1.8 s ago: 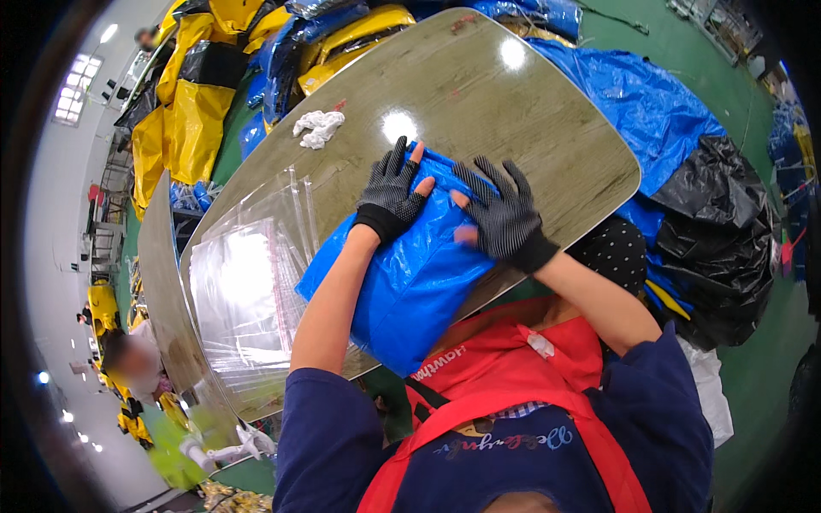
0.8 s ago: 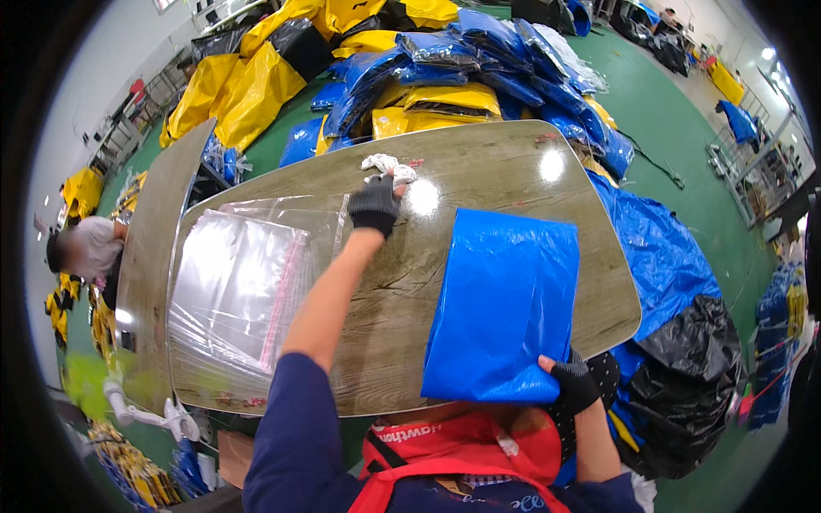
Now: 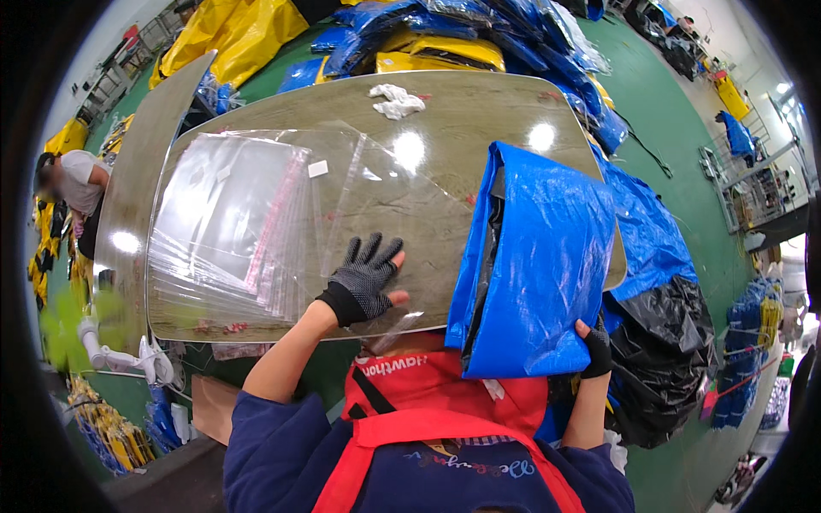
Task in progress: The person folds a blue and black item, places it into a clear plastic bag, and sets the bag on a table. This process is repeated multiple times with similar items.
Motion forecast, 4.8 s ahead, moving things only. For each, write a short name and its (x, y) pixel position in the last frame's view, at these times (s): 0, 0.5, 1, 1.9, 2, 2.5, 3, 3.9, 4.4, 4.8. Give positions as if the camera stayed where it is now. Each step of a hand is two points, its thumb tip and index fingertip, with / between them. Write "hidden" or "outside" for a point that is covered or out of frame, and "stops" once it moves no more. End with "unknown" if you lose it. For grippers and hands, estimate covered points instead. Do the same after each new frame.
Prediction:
folded blue tarp bag: (536, 263) (491, 327) (476, 326) (387, 354) (389, 353) (397, 345) (389, 344) (416, 350) (444, 355) (441, 346)
clear plastic bag: (385, 231) (383, 232) (381, 230) (350, 217) (351, 209) (396, 183) (396, 198) (416, 223) (464, 227) (451, 237)
small white packet: (318, 168) (305, 196) (305, 196) (305, 196) (305, 196) (410, 146) (408, 145) (436, 181) (467, 197) (495, 212)
left hand: (399, 288)/(399, 246) (389, 258)/(397, 237) (381, 239)/(394, 226) (370, 308)/(372, 257) (374, 306)/(375, 256) (368, 300)/(346, 249) (333, 281)/(332, 267) (369, 373)/(372, 357) (392, 316)/(388, 307) (385, 288)/(392, 282)
right hand: (576, 324)/(580, 297) (553, 366)/(548, 334) (535, 360)/(528, 328) (490, 288)/(487, 290) (455, 211)/(457, 226) (457, 258)/(449, 255) (447, 273)/(445, 270) (466, 372)/(462, 349) (521, 324)/(522, 317) (511, 298)/(502, 277)

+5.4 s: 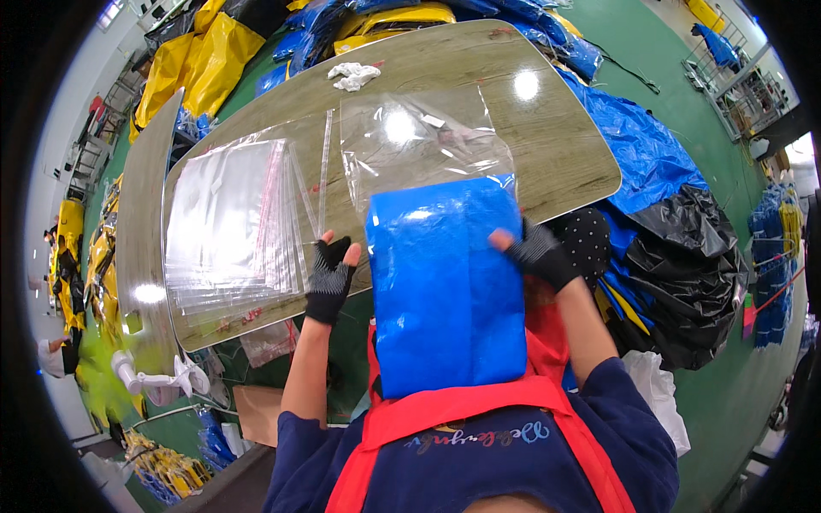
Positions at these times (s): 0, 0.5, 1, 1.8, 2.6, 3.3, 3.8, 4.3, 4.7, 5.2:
folded blue tarp bag: (446, 285) (423, 292) (423, 298) (443, 272) (424, 103) (463, 119) (446, 147) (427, 237) (455, 270) (455, 266)
clear plastic bag: (430, 186) (415, 232) (419, 259) (439, 256) (420, 92) (457, 129) (444, 153) (427, 237) (452, 259) (452, 255)
left hand: (357, 245)/(338, 235) (366, 313)/(377, 285) (361, 248)/(372, 243) (414, 352)/(395, 325) (428, 163)/(356, 139) (440, 167)/(393, 95) (288, 95)/(336, 94) (279, 95)/(303, 110) (455, 200)/(446, 159) (382, 162)/(351, 156)
right hand: (497, 235)/(503, 226) (476, 314)/(470, 271) (478, 299)/(466, 265) (512, 332)/(513, 313) (557, 152)/(569, 138) (570, 167)/(649, 79) (587, 109)/(566, 105) (540, 59)/(524, 64) (478, 133)/(478, 136) (446, 158)/(452, 139)

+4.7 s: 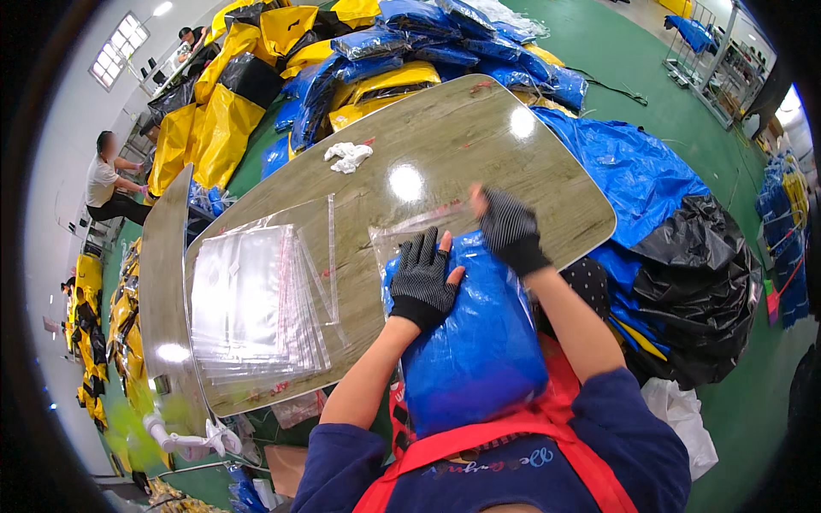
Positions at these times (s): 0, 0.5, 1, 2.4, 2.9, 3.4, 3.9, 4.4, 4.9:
folded blue tarp bag: (468, 333) (470, 333) (473, 328) (460, 290) (464, 311) (478, 326) (376, 125) (488, 50) (488, 50)
clear plastic bag: (464, 323) (467, 324) (471, 317) (460, 290) (462, 311) (478, 326) (376, 125) (488, 50) (488, 50)
blue and black tarp bag: (665, 203) (665, 203) (665, 203) (665, 203) (665, 203) (665, 203) (665, 203) (663, 220) (673, 172)
left hand: (461, 271)/(449, 232) (391, 236)/(362, 232) (379, 233)/(388, 234) (293, 257)/(315, 251) (322, 299)/(339, 280) (472, 305)/(438, 273) (286, 97)/(296, 100) (471, 240)/(461, 215) (456, 313)/(453, 298)
right hand: (476, 205)/(478, 205) (451, 228)/(455, 209) (384, 236)/(388, 230) (553, 175)/(527, 186) (551, 250)/(548, 245) (525, 261)/(525, 218) (618, 187)/(618, 185) (603, 188)/(610, 181) (692, 85)/(693, 89)

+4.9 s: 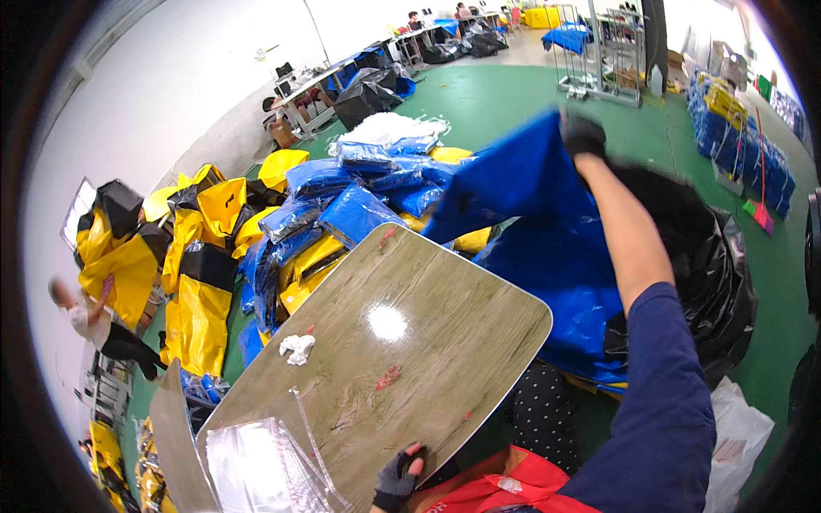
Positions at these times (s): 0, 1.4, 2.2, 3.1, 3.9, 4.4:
blue and black tarp bag: (571, 224) (500, 360) (312, 444) (372, 398) (343, 397) (355, 424)
left hand: (422, 465)/(418, 451) (386, 404)/(365, 400) (152, 409)/(157, 398) (381, 466)/(356, 437) (395, 450)/(377, 420) (376, 401)/(360, 378)
right hand: (545, 125)/(550, 126) (771, 326)/(757, 308) outside (529, 220)/(539, 207) (336, 248)/(338, 234) (511, 413)/(473, 359)

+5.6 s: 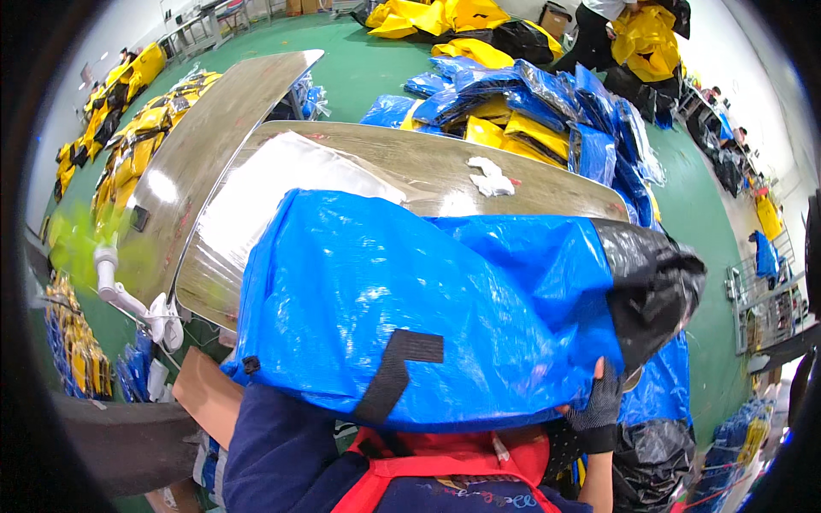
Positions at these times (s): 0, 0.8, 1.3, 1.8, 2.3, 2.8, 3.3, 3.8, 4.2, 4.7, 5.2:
blue and black tarp bag: (455, 308) (470, 322) (492, 303) (503, 312) (507, 336) (506, 320) (446, 331) (422, 320) (396, 293) (411, 296) (453, 324)
left hand: (391, 263)/(391, 242) (256, 250)/(277, 250) (271, 210)/(258, 180) (252, 181)/(234, 166) (491, 315)/(505, 287) (568, 362)/(589, 346) (248, 302)/(276, 296) (227, 351)/(218, 337) (196, 264)/(195, 249) (189, 225)/(196, 214) (216, 248)/(213, 261)
right hand: (566, 397)/(589, 365) (603, 249)/(609, 225) (613, 242)/(625, 238) (641, 275)/(657, 270) (571, 403)/(579, 377) (608, 356)/(609, 345) (605, 328)/(610, 330) (609, 323)/(616, 320) (611, 326)/(617, 315) (618, 331)/(621, 331) (614, 317)/(622, 321)

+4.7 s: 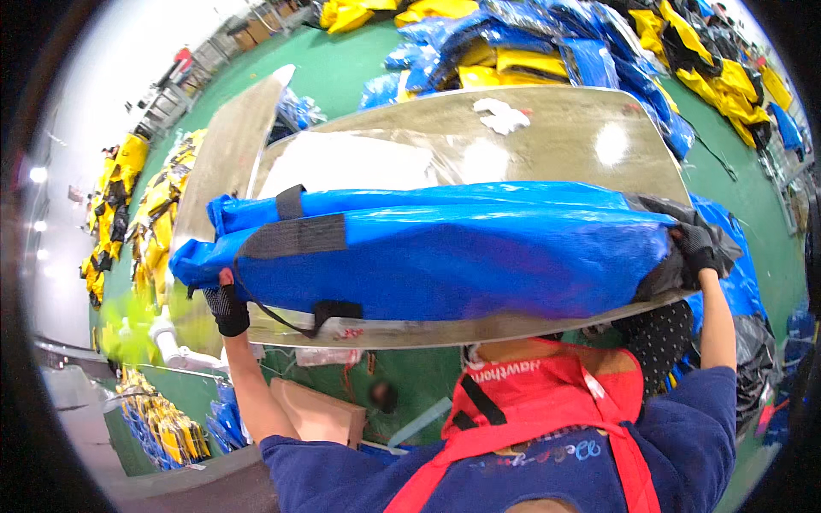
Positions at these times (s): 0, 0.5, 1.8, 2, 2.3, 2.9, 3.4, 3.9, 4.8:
blue and black tarp bag: (455, 256) (507, 269) (554, 244) (547, 242) (491, 241) (441, 261) (462, 268) (496, 268) (553, 242)
left hand: (222, 278)/(225, 266) (257, 288)/(259, 301) (610, 249)/(608, 210) (610, 249)/(608, 209) (585, 260)/(582, 229) (467, 260)/(462, 218) (283, 271)/(274, 270) (362, 253)/(404, 209) (582, 194)/(579, 161)
right hand: (668, 225)/(670, 224) (659, 211)/(668, 213) (674, 227)/(678, 214) (685, 244)/(683, 239) (565, 256)/(562, 228) (542, 285)/(535, 255) (494, 277)/(490, 239) (478, 271)/(473, 242) (572, 273)/(566, 243)

